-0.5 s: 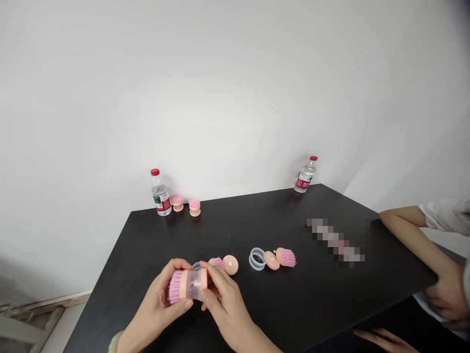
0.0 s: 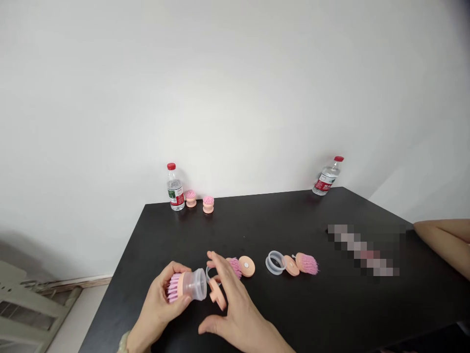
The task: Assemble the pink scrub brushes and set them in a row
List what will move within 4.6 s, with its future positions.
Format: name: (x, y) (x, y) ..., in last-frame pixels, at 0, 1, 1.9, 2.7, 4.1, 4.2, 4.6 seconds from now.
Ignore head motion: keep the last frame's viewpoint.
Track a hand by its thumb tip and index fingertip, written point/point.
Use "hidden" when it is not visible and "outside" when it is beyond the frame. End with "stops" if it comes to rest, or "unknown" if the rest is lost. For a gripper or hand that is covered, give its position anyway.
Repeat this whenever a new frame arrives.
pink bristle brush head: (175, 287) (172, 272) (221, 223) (232, 259) (261, 289) (260, 288) (265, 292)
clear plastic brush body: (195, 284) (190, 265) (232, 224) (250, 272) (240, 292) (239, 291) (243, 296)
round peach brush cap: (217, 293) hidden (253, 218) (258, 217) stops
left hand: (192, 294)/(189, 278) (189, 271)/(186, 261) (231, 230)/(227, 218) (242, 273)/(230, 248) (258, 323)/(241, 283) (257, 325)/(240, 281) (260, 321)/(242, 284)
right hand: (200, 314)/(206, 259) (246, 330)/(233, 310) (248, 229)/(244, 212) (251, 302)/(246, 258) (257, 310)/(252, 268) (256, 313)/(251, 263) (257, 316)/(250, 269)

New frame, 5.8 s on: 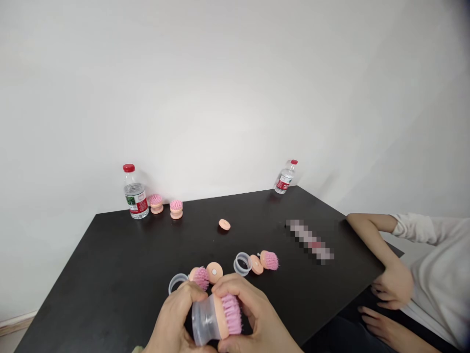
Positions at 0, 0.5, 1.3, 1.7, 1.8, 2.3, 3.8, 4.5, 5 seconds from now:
pink bristle brush head: (228, 316) (226, 309) (235, 303) (216, 228) stops
clear plastic brush body: (205, 321) (202, 317) (184, 289) (191, 252) (192, 244) (203, 229) stops
pink bristle brush head: (176, 205) (176, 205) (176, 205) (176, 205) (176, 205) (176, 205) (177, 215) (192, 294) (178, 287)
clear plastic brush body: (176, 212) (176, 212) (176, 212) (176, 212) (176, 212) (176, 212) (173, 223) (176, 306) (163, 301)
round peach brush cap: (176, 216) (176, 216) (176, 216) (176, 216) (176, 216) (176, 216) (170, 225) (165, 315) (150, 310)
left hand: (226, 347)/(203, 309) (220, 352)/(201, 310) (181, 270)/(183, 294) (197, 262)/(195, 242) (194, 253)/(196, 239) (207, 229)/(205, 224) (184, 221)/(176, 215) (197, 322)/(188, 291) (183, 311)/(173, 289)
right hand: (219, 351)/(214, 305) (217, 348)/(212, 301) (231, 303)/(222, 293) (218, 237)/(211, 225) (216, 239)/(208, 227) (217, 234)/(206, 221) unknown

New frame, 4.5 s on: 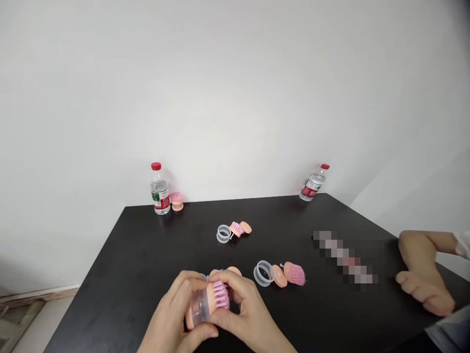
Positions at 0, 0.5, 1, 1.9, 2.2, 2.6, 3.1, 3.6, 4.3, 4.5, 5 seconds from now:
pink bristle brush head: (218, 297) (205, 289) (209, 293) (211, 293) (211, 293) (210, 295) (212, 305) (218, 312) (200, 233) (195, 236) (189, 238)
clear plastic brush body: (201, 306) (189, 299) (193, 303) (195, 304) (194, 304) (193, 306) (193, 309) (181, 308) (170, 269) (170, 268) (174, 266)
round peach brush cap: (190, 313) (178, 306) (181, 309) (183, 311) (182, 311) (182, 313) (180, 312) (166, 309) (160, 280) (162, 277) (164, 273)
left hand: (221, 327)/(212, 293) (206, 312)/(197, 288) (211, 324)/(200, 292) (210, 320)/(199, 294) (210, 320)/(200, 294) (210, 321)/(198, 294) (208, 328)/(195, 298) (172, 292)/(187, 303) (170, 276)/(173, 259) (174, 275)/(176, 257) (181, 274)/(177, 255)
right hand: (208, 321)/(204, 290) (194, 317)/(195, 284) (217, 334)/(203, 271) (213, 341)/(204, 269) (207, 339)/(201, 272) (202, 335)/(202, 276) (204, 331)/(203, 296) (215, 323)/(214, 325) (203, 239)/(196, 231) (199, 245)/(191, 232) (184, 265)/(180, 241)

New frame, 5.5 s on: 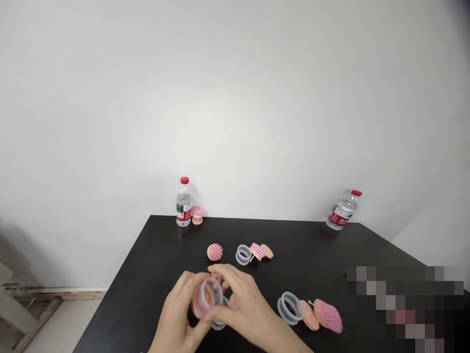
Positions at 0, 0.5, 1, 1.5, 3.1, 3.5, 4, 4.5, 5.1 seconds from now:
clear plastic brush body: (210, 295) (205, 292) (208, 300) (202, 297) (181, 272) (178, 271) (173, 264) (187, 254) (191, 251)
round peach brush cap: (200, 301) (219, 297) (221, 303) (216, 298) (204, 263) (198, 257) (202, 256) stops
left hand: (220, 309)/(214, 280) (211, 300)/(207, 276) (216, 308)/(214, 288) (210, 300)/(210, 287) (189, 271)/(178, 258) (184, 272)/(177, 260) (172, 271)/(176, 252) (193, 250)/(189, 242) (183, 267)/(189, 239)
right hand: (209, 315)/(206, 277) (215, 316)/(212, 281) (214, 324)/(214, 280) (209, 337)/(217, 271) (199, 273)/(204, 260) (196, 265)/(198, 255) (216, 270)/(212, 264) (261, 305)/(253, 307) (262, 310)/(252, 315)

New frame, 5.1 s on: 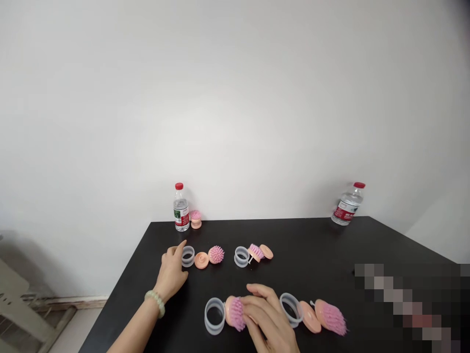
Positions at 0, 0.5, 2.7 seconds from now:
pink scrub brush with clear body: (195, 220) (195, 220) (201, 235)
left hand: (180, 271)/(185, 243) (190, 279)/(184, 257) (185, 286)/(187, 279)
right hand: (252, 312)/(241, 316) (241, 325)/(236, 332) (197, 230)/(201, 224)

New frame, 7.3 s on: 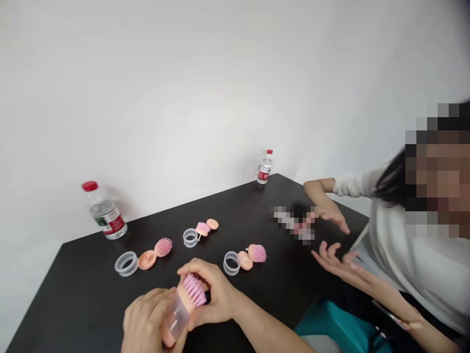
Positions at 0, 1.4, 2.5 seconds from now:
right hand: outside/(176, 276) (183, 343)/(175, 275) (180, 341)/(175, 278)

